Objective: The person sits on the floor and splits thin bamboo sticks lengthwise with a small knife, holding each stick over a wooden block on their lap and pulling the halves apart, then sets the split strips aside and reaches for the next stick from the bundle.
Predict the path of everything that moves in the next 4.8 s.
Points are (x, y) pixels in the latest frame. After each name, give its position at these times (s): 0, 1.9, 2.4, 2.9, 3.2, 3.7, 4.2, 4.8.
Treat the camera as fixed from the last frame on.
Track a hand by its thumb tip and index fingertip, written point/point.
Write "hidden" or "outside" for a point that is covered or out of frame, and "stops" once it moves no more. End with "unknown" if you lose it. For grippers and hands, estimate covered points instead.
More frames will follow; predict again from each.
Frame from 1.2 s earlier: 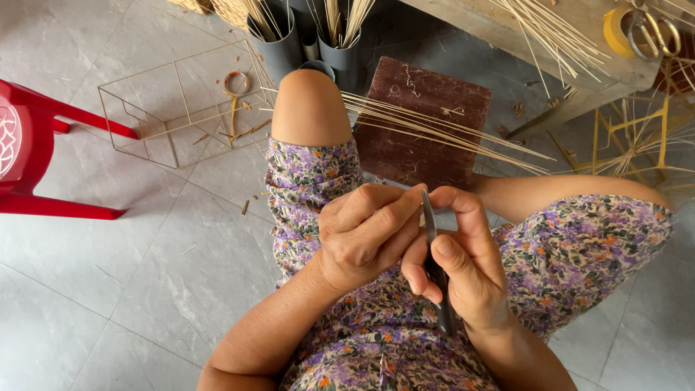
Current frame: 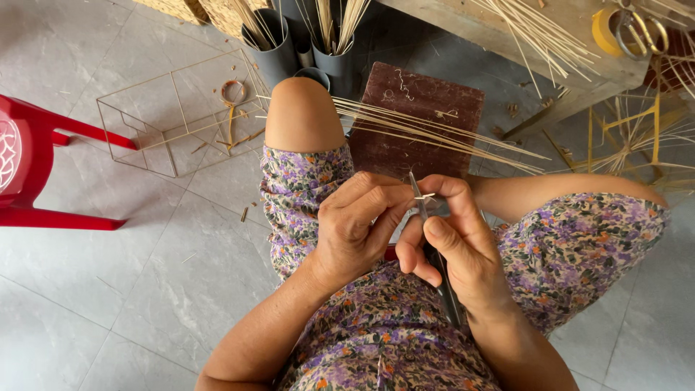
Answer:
small black-handled knife: (434, 255) (420, 179) (416, 187) (499, 176) (536, 190) (505, 212) (439, 241) (546, 226)
thin bamboo strip: (424, 197) (379, 175) (422, 170) (375, 198) (373, 211) (421, 142) (483, 155) (453, 201)
thin bamboo strip: hidden hidden hidden hidden hidden (394, 123) (432, 132) (425, 146)
left hand: (412, 200)/(410, 190) (118, 245)/outside (370, 204)/(384, 184) (333, 220)/(342, 212) (334, 231)/(345, 222) (341, 209)/(359, 209) (369, 224)/(384, 232) (344, 235)/(354, 244)
right hand: (437, 216)/(421, 186) (413, 184)/(421, 157) (411, 194)/(444, 139) (494, 155)/(537, 108) (538, 150)/(577, 113) (512, 180)/(495, 164) (423, 216)/(416, 184) (558, 192)/(557, 166)

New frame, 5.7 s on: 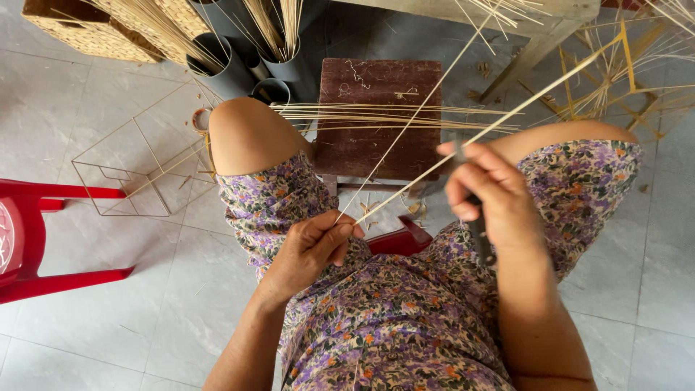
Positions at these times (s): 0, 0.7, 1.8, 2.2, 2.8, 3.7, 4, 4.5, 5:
small black-handled knife: (472, 206) (405, 226) (410, 224) (438, 207) (443, 215) (555, 181) (440, 201) (406, 254) (416, 215)
thin bamboo strip: (456, 152) (443, 136) (444, 126) (440, 143) (436, 127) (515, 98) (380, 139) (294, 133) (346, 111)
thin bamboo strip: (404, 128) (399, 116) (407, 117) (419, 115) (401, 102) (144, 187) (333, 153) (277, 134) (278, 126)
left hand: (349, 227)/(360, 237) (358, 216)/(370, 223) (367, 214)/(378, 218) (363, 216)/(374, 224) (359, 208)/(375, 213) (159, 195)/(182, 177) (357, 188)/(365, 170) (307, 142)/(332, 139) (319, 170)/(348, 172)
right hand: (467, 169)/(448, 151) (390, 212)/(370, 196) (393, 211)/(373, 189) (423, 180)/(405, 168) (429, 193)/(412, 159) (596, 134)/(594, 117) (449, 169)/(442, 141) (387, 225)/(359, 228) (403, 193)/(386, 138)

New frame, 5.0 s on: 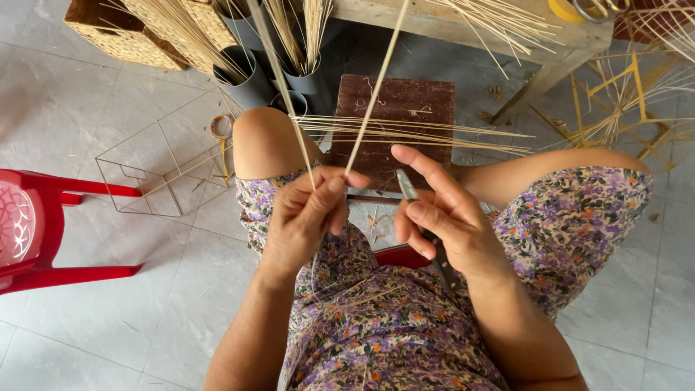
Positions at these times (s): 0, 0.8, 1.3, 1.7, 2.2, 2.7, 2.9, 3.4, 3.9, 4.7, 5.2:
small black-handled knife: (426, 228) (425, 220) (506, 200) (426, 226) (506, 195) (476, 225) (413, 234) (524, 194) (424, 181) (599, 13) outside
thin bamboo strip: (364, 125) (413, 141) (400, 145) (426, 166) (395, 199) (389, 166) (409, 174) (378, 200) (442, 141) (502, 3) hidden
thin bamboo strip: (299, 136) (354, 150) (357, 144) (393, 158) (358, 174) (324, 160) (376, 173) (331, 158) (375, 151) (266, 78) (300, 72)
left hand: (334, 179)/(362, 183) (364, 202)/(384, 208) (353, 203)/(372, 208) (356, 220)/(369, 228) (312, 243)/(322, 252) (309, 230)/(321, 234) (328, 232)/(340, 239) (296, 240)/(307, 247) (347, 200)/(355, 216) (264, 49)/(287, 53) (303, 76)/(312, 62)
right hand: (414, 206)/(400, 153) (432, 192)/(419, 152) (531, 156)/(541, 108) (411, 199)/(392, 177) (508, 163)/(497, 141) (474, 190)/(462, 154) (397, 208)/(380, 182) (536, 153)/(525, 132) (416, 184)/(414, 161) (576, 24)/(583, 20) outside

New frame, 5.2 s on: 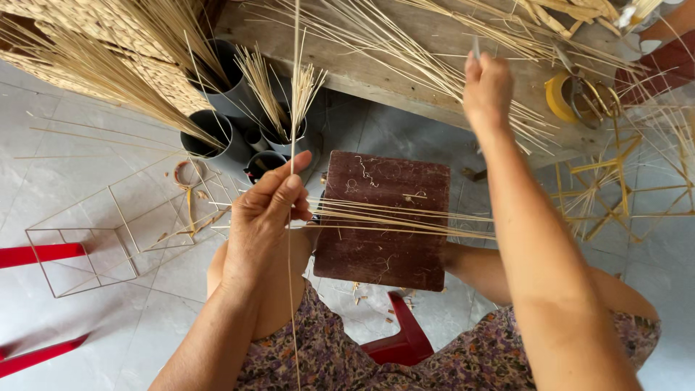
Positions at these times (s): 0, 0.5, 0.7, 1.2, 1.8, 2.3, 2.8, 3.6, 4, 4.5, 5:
small black-handled knife: (477, 54) (412, 257) (415, 260) (510, 241) (409, 271) (538, 234) (422, 298) (433, 254) (431, 256) (543, 248) (427, 253)
thin bamboo strip: (292, 174) (365, 210) (380, 230) (389, 246) (380, 239) (351, 251) (254, 104) (437, 206) (390, 226) (361, 219) (383, 217)
left hand: (296, 181)/(305, 161) (359, 221)/(371, 221) (364, 247)/(374, 250) (329, 271)/(339, 279) (355, 256)/(361, 266) (332, 263)/(341, 275) (260, 109)/(271, 95) (393, 238)/(401, 229) (383, 238)/(386, 229) (355, 225)/(351, 220) (389, 222)/(381, 219)
right hand: (463, 49)/(466, 60) (404, 239)/(392, 204) (404, 237)/(393, 210) (520, 218)/(523, 188) (397, 250)/(385, 218) (561, 205)/(563, 182) (415, 273)/(389, 259) (433, 226)/(422, 198) (430, 229)/(420, 201) (583, 212)/(589, 199) (424, 230)/(416, 199)

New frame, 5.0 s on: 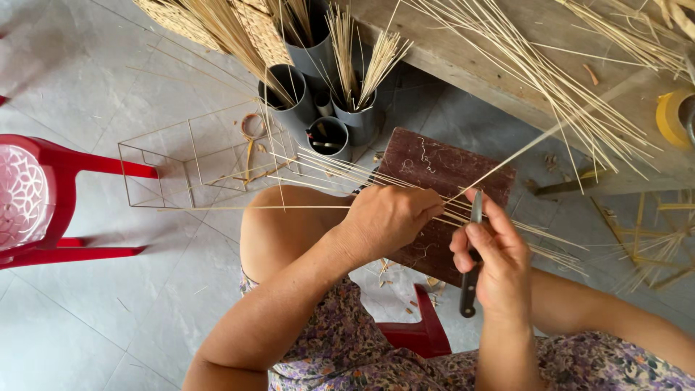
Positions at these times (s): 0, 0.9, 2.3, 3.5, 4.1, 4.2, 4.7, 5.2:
small black-handled knife: (472, 252) (586, 248) (612, 278) (557, 275) (528, 260) (549, 259) (477, 269) (481, 265)
thin bamboo strip: (434, 204) (418, 171) (440, 192) (425, 192) (439, 215) (434, 213) (438, 202) (447, 219)
left hand: (441, 210)/(432, 205) (367, 146)/(353, 137) (424, 196)/(428, 189) (417, 195)/(420, 192) (409, 216)/(412, 216) (405, 214)/(408, 213) (406, 206)/(411, 207) (417, 217)/(420, 222)
right hand: (475, 227)/(474, 194) (619, 212)/(629, 192) (665, 260)/(690, 237) (586, 251)/(591, 214) (542, 236)/(545, 208) (570, 237)/(577, 210) (477, 250)/(484, 203) (482, 240)/(479, 208)

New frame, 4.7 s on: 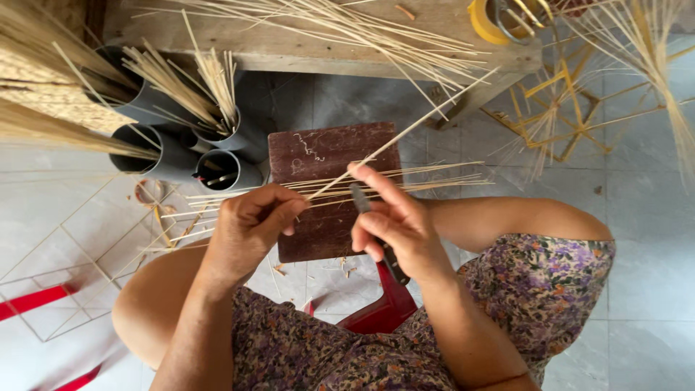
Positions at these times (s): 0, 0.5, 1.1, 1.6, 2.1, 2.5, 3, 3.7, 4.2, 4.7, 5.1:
small black-handled knife: (378, 234) (384, 226) (432, 200) (424, 223) (408, 208) (509, 191) (505, 193) (439, 54) (392, 68) (368, 153) (362, 164)
thin bamboo strip: (326, 188) (338, 200) (338, 202) (333, 182) (346, 194) (337, 183) (453, 160) (455, 19) (414, 15) hidden hidden
left hand: (298, 206)/(304, 205) (310, 212)/(317, 214) (305, 218)/(309, 220) (294, 207)/(299, 208) (301, 215)/(307, 218) (299, 206)/(305, 208) (291, 195)/(291, 188) (183, 147)/(148, 116) (222, 154)/(208, 125) (255, 163)/(249, 140) (272, 168)/(270, 149)
right hand: (368, 217)/(359, 171) (375, 204)/(361, 176) (436, 175)/(428, 148) (422, 203)/(436, 148) (402, 196)/(401, 164) (542, 148)/(561, 115) (542, 145)/(531, 145) outside outside (343, 160)/(342, 152) (346, 162)/(352, 157)

